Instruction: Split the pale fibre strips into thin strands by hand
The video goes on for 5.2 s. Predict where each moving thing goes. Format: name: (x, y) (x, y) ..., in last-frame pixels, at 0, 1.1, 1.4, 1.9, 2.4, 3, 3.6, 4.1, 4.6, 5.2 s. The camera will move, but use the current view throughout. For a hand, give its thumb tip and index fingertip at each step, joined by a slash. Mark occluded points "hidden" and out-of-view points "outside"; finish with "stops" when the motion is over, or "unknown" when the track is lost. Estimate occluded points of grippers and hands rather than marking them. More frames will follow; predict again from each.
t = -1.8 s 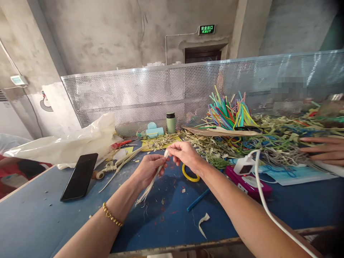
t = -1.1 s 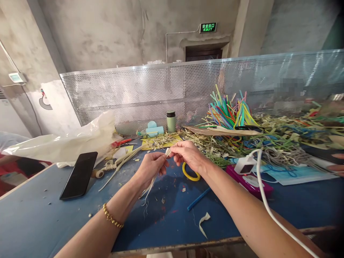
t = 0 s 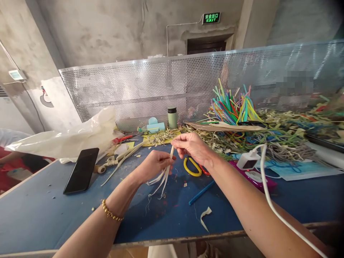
bundle of pale fibre strips: (167, 171) (170, 150) (180, 134) (157, 142) (145, 144) (158, 157) (155, 160) (156, 157) stops
left hand: (175, 160)/(177, 165) (168, 159)/(171, 163) (155, 154)/(155, 159) (156, 142)/(165, 144) (145, 137)/(149, 134) (165, 149)/(166, 155) (165, 145)/(168, 153) (167, 146)/(166, 153) (168, 150)/(165, 155) (165, 148)/(162, 150)
right hand: (170, 143)/(175, 146) (181, 129)/(185, 131) (194, 120)/(197, 123) (164, 146)/(160, 147) (150, 172)/(149, 174) (162, 144)/(162, 146) (162, 143)/(164, 149) (162, 145)/(165, 148) (167, 146)/(166, 151) (202, 139)/(201, 142)

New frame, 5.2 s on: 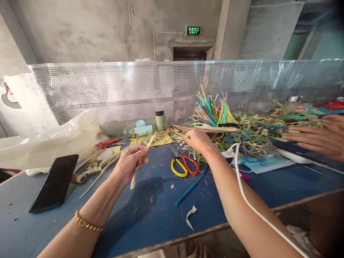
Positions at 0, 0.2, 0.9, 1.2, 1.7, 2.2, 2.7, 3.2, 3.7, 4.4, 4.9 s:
bundle of pale fibre strips: (141, 159) (142, 160) (143, 160) (143, 162) (134, 154) (138, 158) (137, 162) (141, 167) (145, 161) (142, 166) (137, 164)
left hand: (151, 150)/(148, 152) (153, 151)/(150, 154) (154, 150)/(152, 152) (157, 155)/(156, 158) (139, 145)/(139, 145) (147, 148)/(145, 149) (147, 152)/(146, 152) (150, 155)/(151, 156) (153, 158)/(152, 162) (156, 156)/(154, 160) (149, 152)/(148, 155)
right hand: (188, 140)/(186, 143) (188, 148)/(184, 149) (161, 148)/(161, 149) (156, 158)/(150, 151) (186, 144)/(181, 145) (156, 155)/(151, 150) (160, 148)/(160, 151) (157, 145)/(157, 149) (156, 149)/(157, 152) (159, 147)/(159, 151) (156, 155)/(156, 159)

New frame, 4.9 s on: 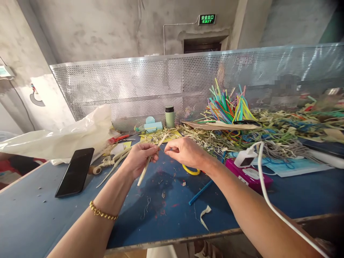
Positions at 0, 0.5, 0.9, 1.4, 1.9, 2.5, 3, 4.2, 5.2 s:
bundle of pale fibre strips: (149, 160) (164, 160) (153, 149) (163, 158) (155, 150) (168, 160) (156, 150) (152, 151) (151, 159)
thin green string: hidden hidden hidden hidden hidden (206, 162) (205, 156) stops
left hand: (161, 148)/(159, 151) (168, 161)/(169, 166) (162, 146)/(162, 151) (167, 160)/(170, 167) (162, 146)/(163, 150) (172, 161)/(173, 166) (160, 145)/(162, 148) (157, 148)/(162, 147) (164, 149)/(162, 149)
right hand: (167, 152)/(168, 156) (168, 148)/(168, 150) (164, 152)/(166, 156) (168, 149)/(168, 151) (163, 152)/(168, 157) (170, 153)/(170, 155) (163, 150)/(163, 156) (164, 145)/(164, 150) (164, 148)/(166, 152)

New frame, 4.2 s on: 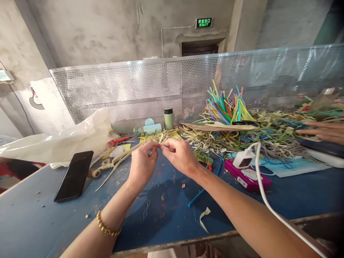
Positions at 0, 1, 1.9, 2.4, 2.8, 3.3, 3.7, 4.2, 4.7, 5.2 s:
bundle of pale fibre strips: (151, 153) (150, 162) (149, 170) (150, 166) (150, 168) (150, 169) (152, 172) (150, 168) stops
left hand: (156, 150)/(161, 149) (163, 151)/(161, 151) (165, 154)/(162, 156) (159, 162)/(160, 165) (164, 157)/(162, 163) (162, 155)/(162, 159) (162, 158)/(163, 158) (158, 155)/(161, 154) stops
right hand: (163, 147)/(163, 152) (163, 150)/(165, 154) (163, 149)/(166, 154) (161, 156)/(166, 161) (166, 148)/(165, 153) (166, 155)/(166, 160) (167, 154)/(163, 156) (166, 155)/(164, 157) (165, 154)/(161, 154) (164, 151)/(163, 155)

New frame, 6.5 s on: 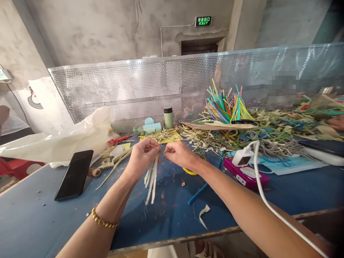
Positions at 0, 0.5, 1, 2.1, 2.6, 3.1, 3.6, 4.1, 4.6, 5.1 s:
bundle of pale fibre strips: (153, 171) (146, 175) (150, 175) (149, 168) (160, 166) (157, 168) (153, 168) (151, 169) (151, 165) (151, 165)
thin green string: (198, 156) hidden hidden (175, 169) (183, 167) (178, 167) stops
left hand: (163, 148)/(160, 148) (163, 149)/(159, 149) (162, 159)/(163, 157) (163, 148)/(160, 150) (164, 149)/(160, 153) (161, 151)/(160, 141) (160, 150)/(162, 152) (163, 150)/(161, 154) (159, 152)/(159, 147) (163, 150)/(162, 151)
right hand: (167, 155)/(166, 158) (166, 154)/(165, 158) (163, 154)/(169, 157) (159, 151)/(161, 153) (163, 153)/(163, 156) (161, 150)/(164, 155) (162, 149)/(164, 152) (163, 148)/(161, 150) (163, 146)/(167, 153) (162, 146)/(165, 154)

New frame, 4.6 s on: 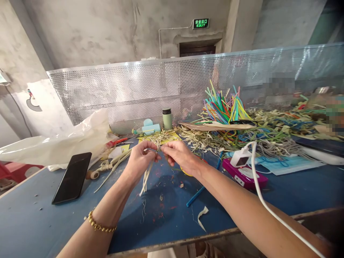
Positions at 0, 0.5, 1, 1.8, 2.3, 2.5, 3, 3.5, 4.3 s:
bundle of pale fibre strips: (149, 167) (149, 167) (150, 168) (140, 157) (152, 168) (157, 173) stops
thin green string: (180, 169) (178, 168) (178, 168) (174, 170) stops
left hand: (157, 153)/(157, 149) (161, 152)/(160, 153) (160, 151)/(160, 153) (150, 148)/(149, 151) (157, 154)/(158, 154) (140, 152)/(140, 147) (92, 173)/(64, 166) (91, 165)/(69, 158) (90, 164)/(69, 157)
right hand: (161, 147)/(165, 155) (160, 148)/(163, 155) (159, 148)/(163, 155) (163, 149)/(164, 154) (166, 148)/(166, 152) (168, 151)/(166, 152) (164, 150)/(162, 149) (162, 153)/(160, 154) (163, 153)/(161, 155)

